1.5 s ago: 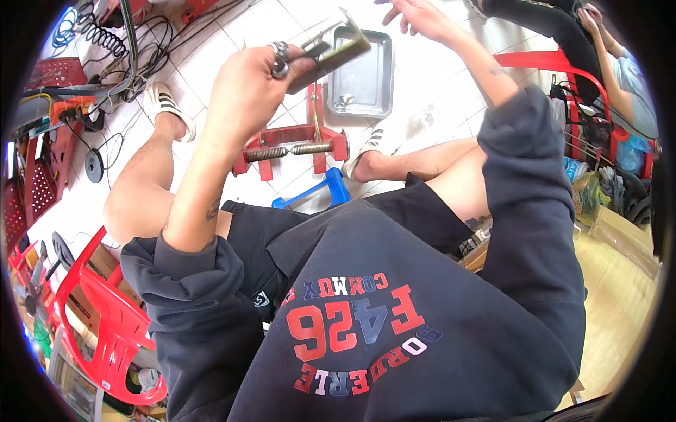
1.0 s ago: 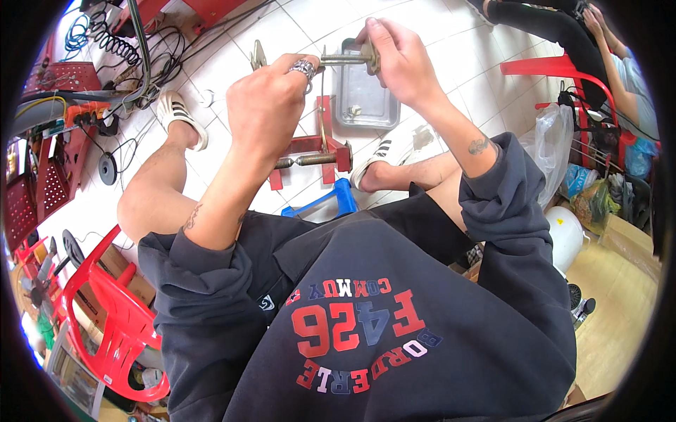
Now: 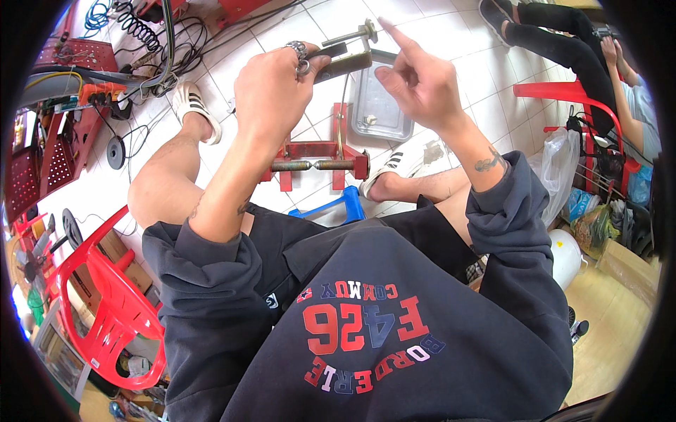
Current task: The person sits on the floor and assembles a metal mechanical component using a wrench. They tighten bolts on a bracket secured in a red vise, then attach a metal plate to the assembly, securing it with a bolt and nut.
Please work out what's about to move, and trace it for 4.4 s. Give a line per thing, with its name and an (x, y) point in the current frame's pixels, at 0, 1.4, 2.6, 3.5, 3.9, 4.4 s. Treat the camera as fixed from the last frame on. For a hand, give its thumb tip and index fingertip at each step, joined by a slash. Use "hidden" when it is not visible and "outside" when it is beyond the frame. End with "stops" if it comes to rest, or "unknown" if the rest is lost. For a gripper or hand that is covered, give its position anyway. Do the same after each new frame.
right hand: (371, 77)/(377, 52) (370, 74)/(379, 60) (376, 69)/(395, 73) (373, 67)/(380, 48) (380, 68)/(381, 48) (389, 36)/(386, 43)

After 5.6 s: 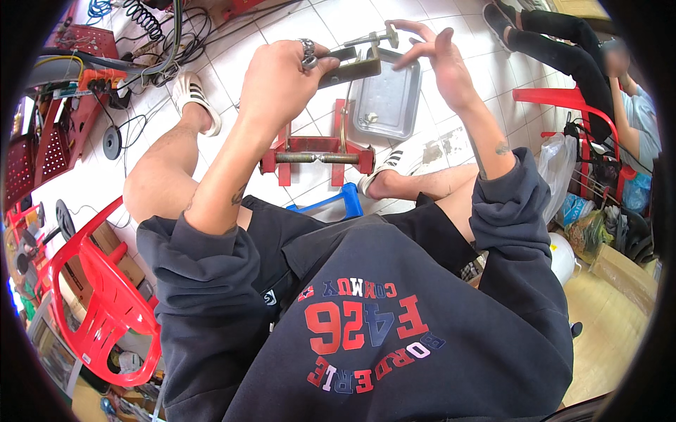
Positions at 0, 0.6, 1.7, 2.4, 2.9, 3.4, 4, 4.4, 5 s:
left hand: (333, 65)/(325, 59) (331, 65)/(324, 61) (332, 69)/(322, 62) (325, 73)/(315, 73) (332, 71)/(327, 66) (332, 72)/(325, 67) (331, 66)/(323, 62) stops
right hand: (456, 32)/(392, 55) (454, 28)/(385, 41) (464, 24)/(389, 46) (455, 33)/(393, 43) (457, 28)/(389, 55) (444, 27)/(388, 49) (459, 16)/(390, 37) (447, 19)/(385, 41) (453, 21)/(384, 46)

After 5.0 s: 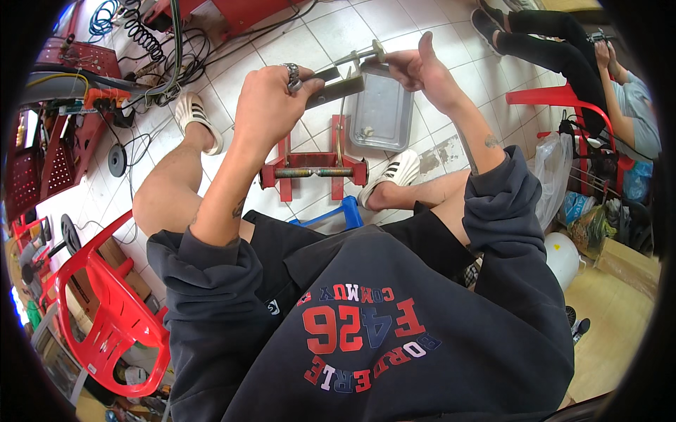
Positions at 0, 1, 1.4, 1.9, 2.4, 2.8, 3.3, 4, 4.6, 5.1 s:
metal bracket assembly with threaded bolt: (333, 80) (334, 87) (338, 91) (331, 86) (338, 91) (338, 92) (338, 93) (336, 103) (338, 110) (338, 117)
left hand: (318, 85)/(311, 80) (319, 87)/(314, 81) (321, 91)/(315, 86) (316, 87)/(310, 81) (325, 92)/(317, 85) (325, 93)/(317, 87) (324, 94)/(316, 91) (312, 107)/(316, 104) (310, 109)/(314, 109) (314, 114)/(316, 114)
right hand: (431, 33)/(371, 62) (419, 31)/(371, 67) (437, 31)/(380, 63) (399, 37)/(374, 76) (387, 56)/(370, 56) (384, 64)/(368, 61) (380, 65)/(367, 66) (378, 107)/(376, 96) (378, 108)/(372, 99) (379, 111)/(374, 105)

